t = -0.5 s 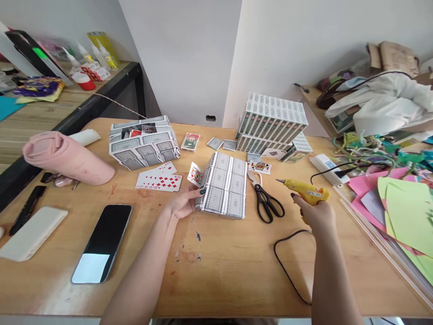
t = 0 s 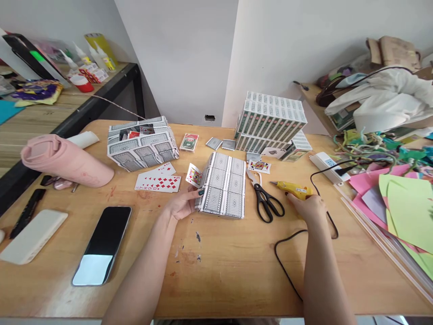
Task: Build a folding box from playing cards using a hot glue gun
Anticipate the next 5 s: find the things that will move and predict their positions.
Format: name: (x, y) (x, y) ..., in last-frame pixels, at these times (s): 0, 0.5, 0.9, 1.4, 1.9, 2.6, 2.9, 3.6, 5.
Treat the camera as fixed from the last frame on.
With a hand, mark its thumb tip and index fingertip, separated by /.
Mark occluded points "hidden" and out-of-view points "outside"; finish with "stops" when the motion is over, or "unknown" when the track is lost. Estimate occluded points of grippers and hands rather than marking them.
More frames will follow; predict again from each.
playing-card box with card flap: (223, 185) (222, 184) (221, 185) (221, 184) (221, 184) (217, 177) (215, 176) (214, 177) (215, 183)
left hand: (204, 194)/(209, 183) (205, 195)/(208, 181) (206, 197)/(208, 187) (208, 197)/(209, 193) unknown
right hand: (287, 194)/(307, 194) (223, 200)/(242, 175) (244, 188)/(246, 179) (256, 187)/(247, 186) (247, 196)/(242, 189) (216, 204)/(218, 197) (217, 203)/(220, 198) (219, 203)/(220, 197) (236, 201)/(234, 194)

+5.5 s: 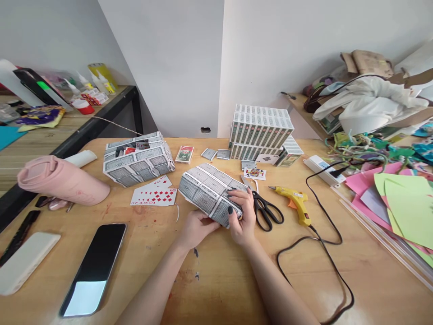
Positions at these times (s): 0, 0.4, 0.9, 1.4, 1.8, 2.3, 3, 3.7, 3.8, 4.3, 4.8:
left hand: (223, 225)/(224, 216) (226, 229)/(228, 210) (211, 206)/(212, 201) (207, 202)/(214, 200) (208, 202)/(214, 200) (209, 203)/(214, 201) stops
right hand: (231, 211)/(230, 203) (231, 211)/(229, 202) (216, 215)/(217, 207) (214, 211)/(215, 209) (214, 210)/(214, 210) (215, 211)/(213, 213) (215, 210)/(213, 212) (218, 210)/(215, 211) (217, 210)/(215, 210) (217, 210)/(213, 203) (216, 209)/(214, 209)

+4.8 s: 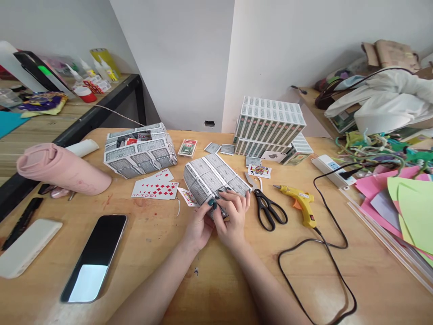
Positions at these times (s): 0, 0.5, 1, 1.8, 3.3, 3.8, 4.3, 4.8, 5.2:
playing-card box with card flap: (214, 182) (215, 183) (215, 182) (214, 182) (217, 186) (218, 190) (217, 191) (217, 191) (208, 196)
left hand: (213, 202)/(215, 200) (214, 202)/(216, 200) (213, 202)/(215, 200) (213, 203)/(214, 202) (204, 199)/(205, 192) (205, 202)/(204, 197) (205, 199)/(206, 196) (206, 205)/(207, 198) (215, 214)/(214, 202)
right hand: (218, 206)/(216, 206) (218, 208)/(218, 202) (217, 207)/(213, 201) (218, 209)/(217, 208) (239, 206)/(235, 204) (246, 201)/(240, 202) (241, 201)/(238, 206) (241, 200)/(238, 206) (237, 202)/(227, 200)

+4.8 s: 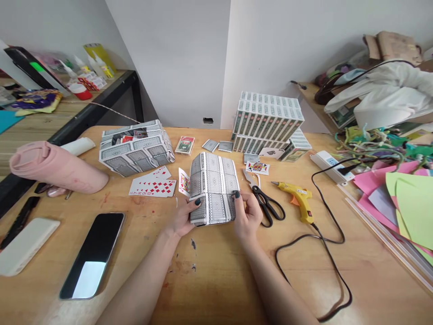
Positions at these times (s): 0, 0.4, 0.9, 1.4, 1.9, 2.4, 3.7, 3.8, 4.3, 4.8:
yellow hot glue gun: (300, 196) (300, 196) (300, 196) (300, 196) (300, 196) (300, 196) (300, 193) (297, 192) (253, 184) (243, 182)
playing-card box with card flap: (214, 188) (204, 193) (198, 192) (196, 190) (197, 189) stops
left hand: (202, 202)/(204, 196) (211, 211)/(211, 199) (217, 220)/(219, 203) (217, 219)/(217, 200) (214, 216)/(213, 197) (214, 214)/(214, 193) (213, 209)/(212, 189) stops
right hand: (238, 197)/(235, 203) (233, 199)/(224, 197) (233, 199)/(227, 187) (231, 198)/(227, 186) (229, 199)/(229, 185) (231, 197)/(231, 185) (290, 199)/(312, 204) (288, 198)/(303, 202) (248, 197)/(263, 202) (244, 195)/(251, 196)

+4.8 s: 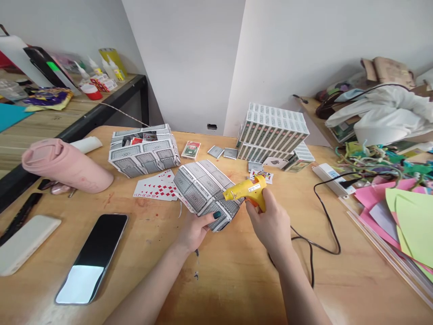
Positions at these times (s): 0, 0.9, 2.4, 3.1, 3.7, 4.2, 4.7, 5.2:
yellow hot glue gun: (250, 190) (259, 195) (267, 200) (259, 193) (256, 190) stops
right hand: (250, 202)/(257, 204) (260, 210)/(269, 214) (262, 215)/(279, 222) (260, 208)/(273, 216) (256, 204)/(268, 211) stops

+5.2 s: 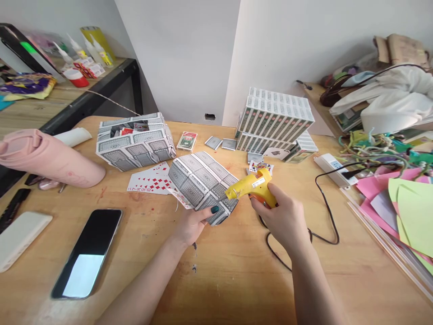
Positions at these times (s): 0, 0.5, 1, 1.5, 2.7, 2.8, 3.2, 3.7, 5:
yellow hot glue gun: (255, 183) (257, 185) (261, 187) (253, 185) (260, 191) (261, 191) (266, 194) (302, 195) (297, 205)
playing-card box with card flap: (203, 185) (203, 186) (203, 186) (203, 185) (204, 185) (204, 186) (205, 184) (206, 184) (204, 174)
left hand: (216, 208)/(215, 188) (217, 208)/(216, 187) (217, 208)/(216, 187) (216, 208)/(216, 188) (217, 207)/(217, 189) (217, 208)/(217, 189) (217, 208)/(218, 189) (216, 208)/(216, 189) (200, 198)/(199, 189)
right hand: (255, 199)/(270, 206) (259, 200)/(272, 208) (261, 202)/(275, 211) (250, 198)/(265, 204) (262, 206)/(276, 217) (261, 207)/(276, 217) (267, 210)/(279, 221) (293, 205)/(306, 215) (220, 198)/(212, 191)

